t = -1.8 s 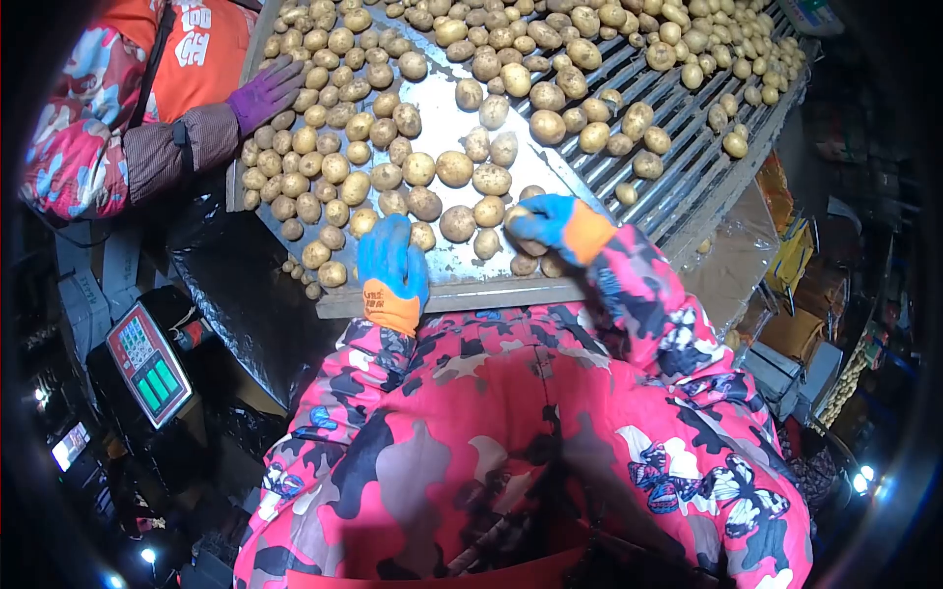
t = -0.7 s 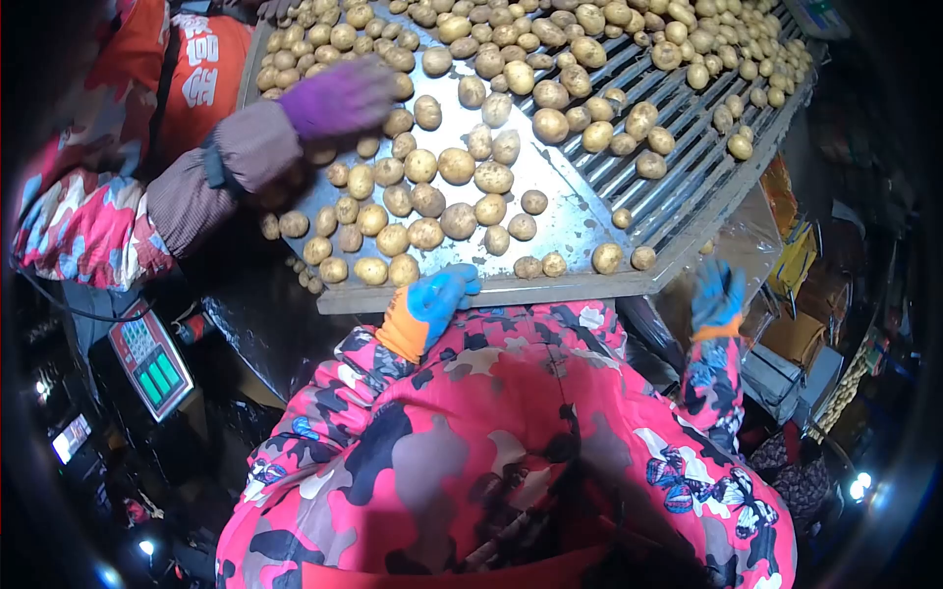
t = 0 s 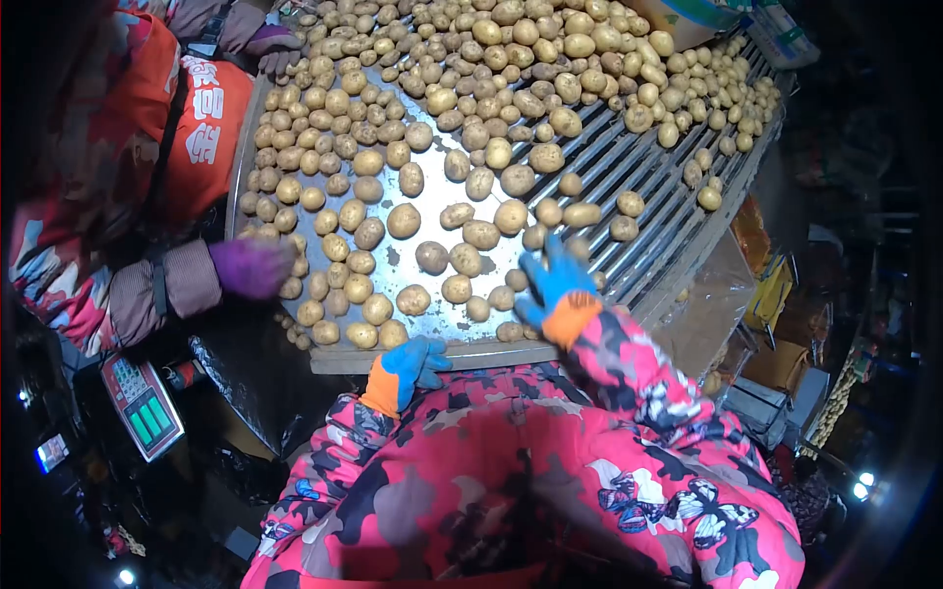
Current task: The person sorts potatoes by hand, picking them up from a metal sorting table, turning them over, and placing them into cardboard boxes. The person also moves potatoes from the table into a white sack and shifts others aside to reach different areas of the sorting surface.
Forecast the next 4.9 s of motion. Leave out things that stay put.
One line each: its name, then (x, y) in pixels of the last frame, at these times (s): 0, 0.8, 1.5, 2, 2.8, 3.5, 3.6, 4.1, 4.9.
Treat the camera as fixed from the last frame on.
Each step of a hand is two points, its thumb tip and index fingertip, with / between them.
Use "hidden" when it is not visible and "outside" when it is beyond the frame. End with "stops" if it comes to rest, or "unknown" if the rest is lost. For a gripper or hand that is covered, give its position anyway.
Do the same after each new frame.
large smooth yellow potato: hidden hidden (487, 35) (487, 35) (580, 189) (685, 302) (675, 337) hidden hidden
left hand: (421, 340)/(440, 349) (418, 340)/(439, 348) (419, 343)/(440, 350) (425, 360)/(423, 348) (427, 348)/(436, 346) (433, 327)/(444, 342) (435, 327)/(446, 343) (421, 310)/(436, 328) (421, 327)/(440, 338)
right hand: (522, 301)/(530, 257) (627, 246)/(622, 235) (628, 170)/(625, 148) outside (566, 199)/(581, 162) (720, 296)/(683, 280) (706, 329)/(673, 316) (768, 350)/(761, 333) (517, 337)/(507, 305)

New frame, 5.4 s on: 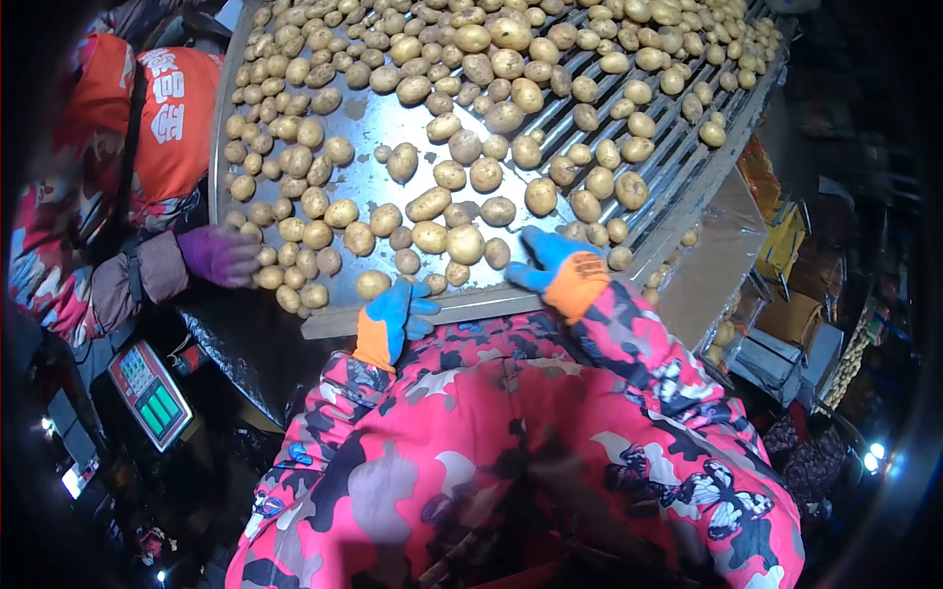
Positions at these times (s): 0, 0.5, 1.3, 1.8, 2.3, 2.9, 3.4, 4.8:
large round pale potato: (464, 243) (464, 243) (537, 258) (648, 323) hidden hidden hidden hidden
left hand: (401, 283)/(425, 292) (441, 256)/(458, 260) (414, 298)/(436, 295) (520, 292)/(530, 285) (551, 275)/(553, 291) (526, 278)/(539, 288) (535, 268)/(546, 284) (403, 324)/(406, 318)
right hand: (518, 272)/(531, 243) (690, 207)/(678, 201) (550, 235)/(522, 225) (671, 305)/(643, 297) (731, 320)/(721, 310) (692, 223)/(699, 221) (785, 216)/(779, 209) (487, 103)/(480, 68)

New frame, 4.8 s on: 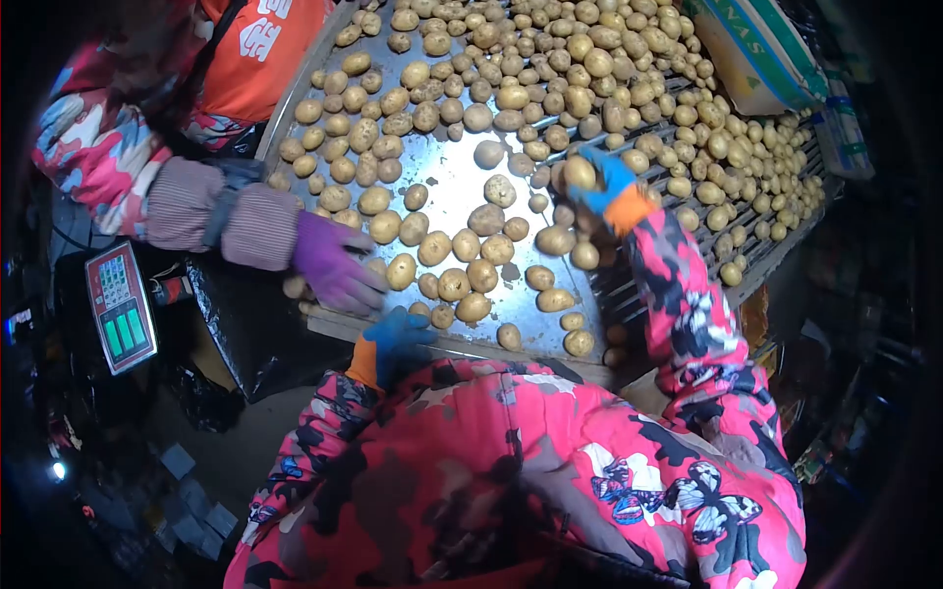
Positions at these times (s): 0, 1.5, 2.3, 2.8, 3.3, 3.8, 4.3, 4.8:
left hand: (419, 355)/(424, 350) (416, 324)/(438, 342) (419, 317)/(437, 342) (415, 321)/(437, 345) (417, 323)/(439, 340) (483, 359)/(509, 347) (481, 306)/(488, 277) (510, 247)/(522, 251)
right hand: (569, 188)/(574, 150) (528, 251)/(543, 223) (622, 343)/(649, 300) (566, 348)/(589, 298) (531, 314)/(537, 288) (542, 337)/(561, 298) (614, 283)/(630, 252) (663, 213)/(662, 189)

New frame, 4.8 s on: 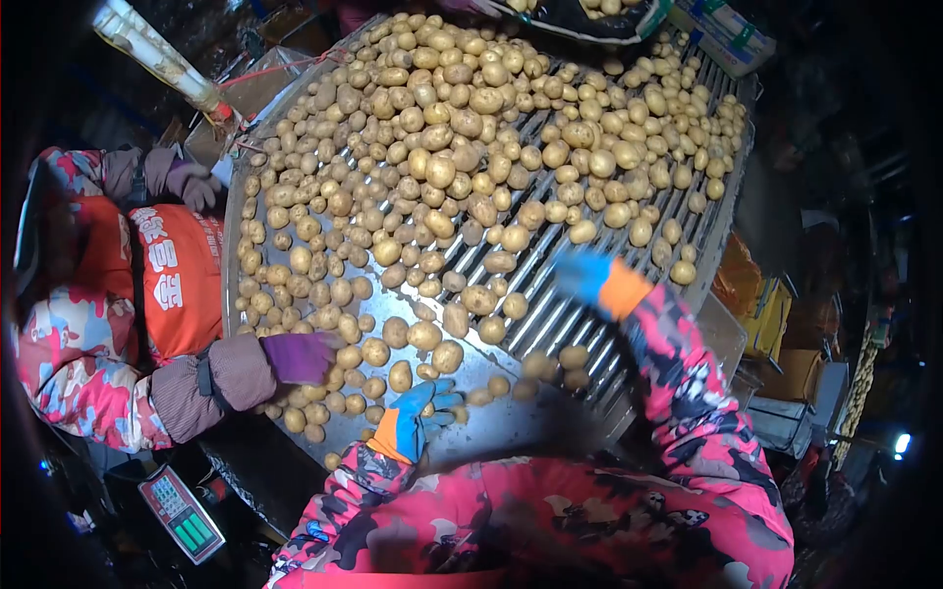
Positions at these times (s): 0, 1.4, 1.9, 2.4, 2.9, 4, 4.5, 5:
large blemished potato: hidden (517, 470) (630, 478) hidden hidden hidden hidden hidden
left hand: (433, 393)/(451, 385) (495, 455)/(521, 443) (558, 473)/(572, 465) (565, 488)/(572, 478) (554, 452)/(557, 458) (392, 472)/(421, 476) stops
right hand: (563, 282)/(555, 255) (506, 500)/(507, 453) (633, 486)/(623, 457) (677, 429)/(672, 422) (701, 466)/(703, 458) (476, 436)/(480, 406) (637, 391)/(637, 372) (619, 358)/(630, 331)

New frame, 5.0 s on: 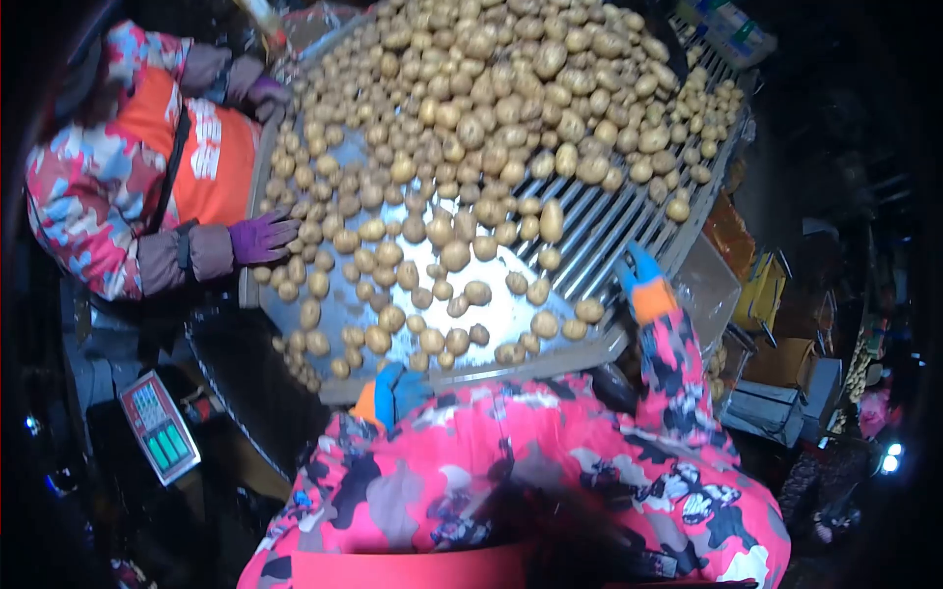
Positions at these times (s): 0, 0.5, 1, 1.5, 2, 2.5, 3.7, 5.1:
small brown potato: hidden hidden hidden hidden hidden (504, 354) (550, 364) hidden
large speckled oval potato: hidden hidden hidden hidden hidden hidden (569, 278) (476, 260)
long pale yellow potato: hidden hidden hidden hidden hidden (525, 278) (525, 278) (510, 296)
left hand: (398, 371)/(417, 374) (395, 370)/(418, 376) (415, 390)/(419, 377) (412, 384)/(417, 373) (410, 393)/(413, 385) (392, 361)/(419, 379) (501, 354)/(513, 371) (467, 279)/(454, 245)
right hand: (620, 265)/(629, 245) (554, 145)/(565, 126) (442, 66)/(436, 43) (447, 104)/(435, 80) (517, 184)/(519, 167) (601, 291)/(608, 268) (564, 354)/(549, 354) (494, 307)/(502, 275)

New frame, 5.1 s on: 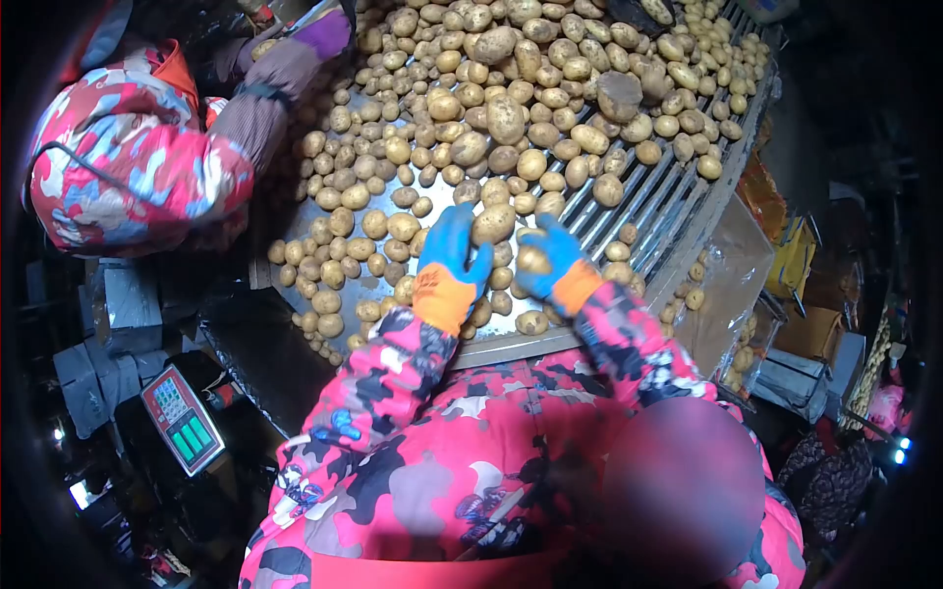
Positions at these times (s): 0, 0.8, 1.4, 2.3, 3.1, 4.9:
large speckled oval potato: (494, 224) (586, 265) hidden hidden hidden hidden
long pale yellow potato: (533, 261) (612, 242) (762, 358) hidden hidden hidden
dark-spotted yellow potato: hidden (594, 243) (754, 375) hidden hidden hidden
large oblong tan potato: (505, 119) (505, 119) (505, 119) (505, 119) (474, 203) (479, 295)
left hand: (485, 245)/(469, 208) (604, 293)/(571, 232) (602, 315)/(608, 287) (436, 244)/(429, 219) (468, 196)/(474, 182) (457, 273)/(491, 265)
right hand: (516, 274)/(523, 238) (673, 258)/(634, 230) (779, 376)/(776, 360) (592, 111)/(621, 86) (733, 179)/(730, 170) (607, 266)/(593, 254)

